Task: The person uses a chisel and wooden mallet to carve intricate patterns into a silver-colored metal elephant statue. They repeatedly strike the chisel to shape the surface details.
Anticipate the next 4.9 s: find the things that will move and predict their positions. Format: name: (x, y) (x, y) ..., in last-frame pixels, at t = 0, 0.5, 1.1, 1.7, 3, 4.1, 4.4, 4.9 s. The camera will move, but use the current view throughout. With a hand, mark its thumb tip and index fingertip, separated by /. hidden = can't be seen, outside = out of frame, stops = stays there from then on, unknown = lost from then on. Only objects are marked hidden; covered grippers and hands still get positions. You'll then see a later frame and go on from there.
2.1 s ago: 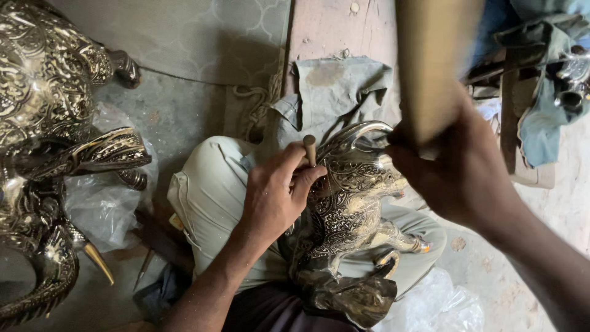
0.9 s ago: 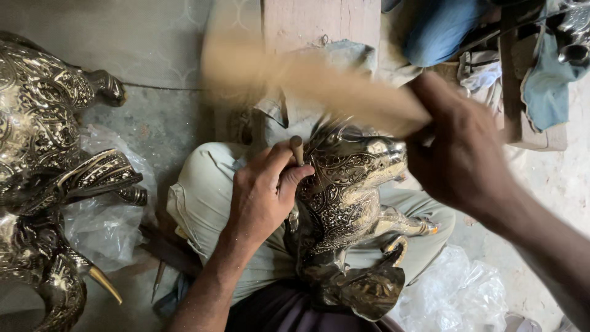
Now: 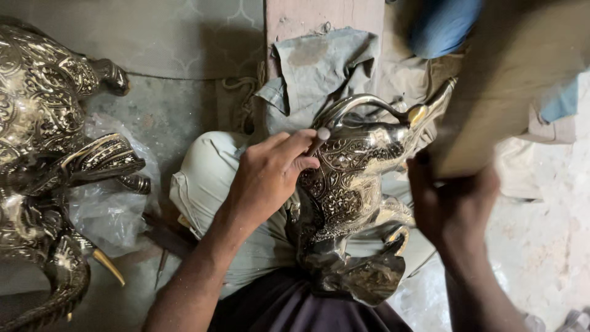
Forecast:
wooden mallet stick: (489, 106) (437, 164) (466, 109) (434, 105) (433, 108) (499, 114) (384, 94) (376, 88)
small metal chisel: (316, 144) (271, 129) (335, 136) (338, 143) (334, 148) (314, 132) (310, 134) (310, 136)
left hand: (317, 162)/(315, 139) (289, 139)/(274, 129) (338, 159)/(338, 138) (337, 166)/(345, 138) (331, 164)/(344, 143) (326, 159)/(318, 144) (325, 158)/(313, 146) (325, 162)/(311, 150)
right hand: (420, 153)/(444, 131) (425, 196)/(451, 184) (471, 186)/(508, 149) (452, 160)/(475, 135) (456, 171)/(460, 136) (454, 172)/(495, 145) (452, 148)/(464, 140) (461, 138)/(458, 120)

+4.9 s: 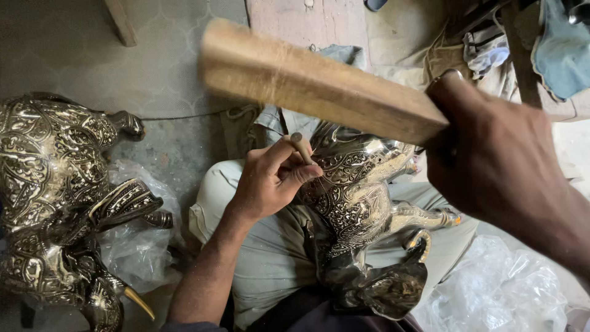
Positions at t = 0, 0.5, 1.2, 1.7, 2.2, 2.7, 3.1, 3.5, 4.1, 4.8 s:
wooden mallet stick: (355, 97) (395, 134) (417, 102) (388, 129) (403, 109) (392, 147) (418, 123) (458, 82) (367, 90) (389, 105)
small metal chisel: (302, 150) (307, 148) (314, 144) (316, 149) (319, 149) (322, 157) (298, 134) (306, 142) (307, 146) (297, 128)
left hand: (320, 173)/(306, 163) (302, 151)/(297, 135) (322, 168)/(313, 147) (325, 170)/(320, 145) (327, 171)/(320, 147) (330, 172)/(329, 147) (315, 155)/(303, 143) (322, 166)/(312, 151) (323, 168)/(310, 154) (313, 151)/(304, 138)
right hand: (445, 131)/(439, 113) (451, 168)/(476, 145) (423, 147)/(444, 118) (450, 151)/(447, 133) (434, 141)/(438, 127) (456, 172)/(451, 149) (436, 164)/(468, 147) (430, 145)/(443, 121) (448, 117)/(440, 101) (432, 143)/(452, 122)

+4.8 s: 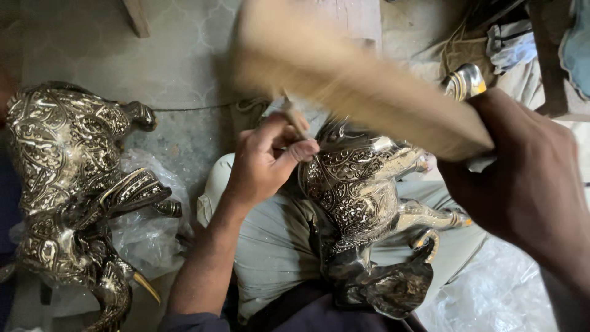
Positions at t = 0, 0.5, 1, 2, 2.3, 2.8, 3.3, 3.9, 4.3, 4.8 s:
wooden mallet stick: (392, 100) (373, 89) (401, 67) (301, 54) (325, 96) (294, 51) (302, 100) (321, 122) (288, 86) (377, 73)
small metal chisel: (298, 124) (312, 136) (315, 135) (279, 131) (278, 136) (270, 138) (274, 141) (277, 154) (279, 157) (287, 148)
left hand: (314, 147)/(306, 134) (327, 159)/(314, 139) (330, 156)/(316, 137) (298, 144)/(276, 126) (295, 145)/(278, 137) (293, 147)/(276, 146) (292, 149)/(277, 143) (293, 157)/(279, 155) (296, 162)/(283, 158) (307, 165)/(296, 156)
right hand: (437, 139)/(458, 117) (443, 117)/(443, 102) (425, 134)/(439, 109) (405, 84)/(398, 48) (386, 88)/(385, 75) (367, 96)/(360, 56) (391, 88)/(393, 83) (396, 107)/(385, 96) (391, 106)/(385, 91) (397, 151)/(424, 106)

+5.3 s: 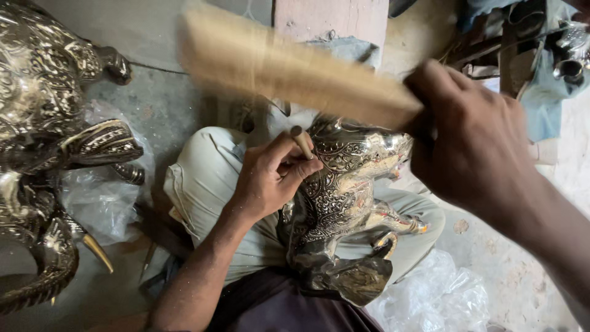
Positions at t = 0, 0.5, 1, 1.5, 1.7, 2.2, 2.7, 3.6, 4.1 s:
wooden mallet stick: (332, 81) (488, 153) (441, 194) (412, 192) (407, 200) (464, 224) (445, 192) (540, 214) (477, 217)
small metal chisel: (303, 144) (264, 173) (309, 293) (341, 298) (319, 282) (337, 138) (394, 155) (403, 165) (398, 166)
engraved metal elephant statue: (336, 201) (336, 201) (340, 196) (351, 196) (351, 189) (350, 194) stops
left hand: (319, 167)/(308, 158) (284, 197)/(277, 188) (315, 300)/(318, 278) (332, 307)/(342, 285) (320, 297)/(320, 276) (348, 163)/(342, 138) (383, 170)/(409, 146) (384, 175)/(410, 160) (378, 174)/(422, 159)
right hand: (420, 104)/(415, 99) (438, 211)/(454, 210) (407, 221)/(414, 221) (385, 215)/(389, 216) (385, 221)/(390, 222) (426, 251)/(438, 248) (444, 225)/(466, 208) (480, 227)/(500, 219) (482, 229)/(502, 222)

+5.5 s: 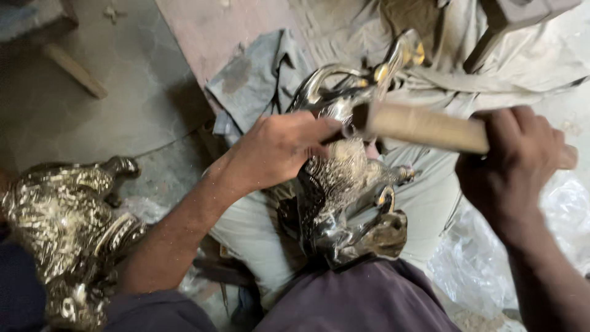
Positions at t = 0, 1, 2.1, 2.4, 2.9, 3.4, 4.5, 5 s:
wooden mallet stick: (442, 131) (439, 36) (371, 100) (422, 130) (418, 106) (305, 93) (249, 128) (396, 117)
small metal chisel: (336, 136) (283, 139) (289, 145) (330, 142) (267, 138) (271, 145) (265, 156) (251, 127)
left hand: (326, 146)/(336, 130) (300, 148)/(286, 131) (301, 153)/(290, 143) (326, 145)/(336, 131) (287, 141)/(275, 140) (290, 147)/(278, 144) (280, 151)/(275, 158) (275, 136)/(259, 131)
right hand: (473, 141)/(475, 134) (441, 76)/(439, 58) (421, 90)/(408, 75) (458, 127)/(461, 117) (459, 116)/(446, 92) (377, 67)/(357, 50) (258, 88)/(253, 83) (436, 111)/(457, 91)

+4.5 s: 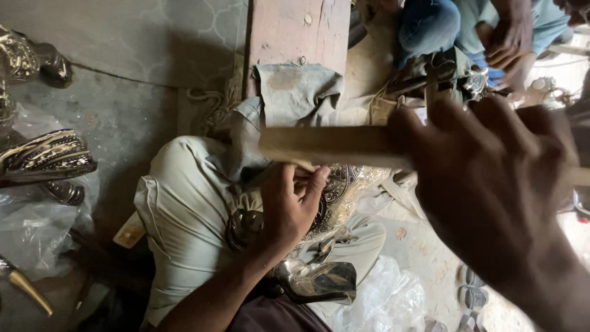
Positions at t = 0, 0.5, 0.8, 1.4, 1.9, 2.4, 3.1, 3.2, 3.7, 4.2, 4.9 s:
wooden mallet stick: (369, 148) (450, 198) (404, 199) (428, 233) (458, 191) (424, 162) (411, 138) (416, 150) (412, 144) (423, 142) (421, 159)
small metal chisel: (307, 167) (317, 136) (364, 166) (369, 180) (353, 154) (354, 153) (354, 155) (352, 156) (352, 159) (351, 159) (355, 161)
left hand: (328, 171)/(314, 173) (333, 156)/(325, 144) (354, 177)/(370, 162) (351, 169)/(373, 173) (353, 175)/(361, 145) (357, 173)/(356, 151) (358, 176)/(353, 158) (357, 176)/(353, 160) (355, 178)/(357, 158) (351, 179)/(355, 156) (351, 179)/(354, 159)
right hand: (413, 126)/(413, 120) (486, 210)/(510, 206) (387, 229)/(408, 230) (404, 224)/(424, 229) (416, 242)/(438, 225) (469, 199)/(476, 185) (449, 189)/(458, 184) (462, 183)/(467, 177) (462, 189)/(472, 181) (454, 189)/(467, 181) (448, 199)/(462, 194)

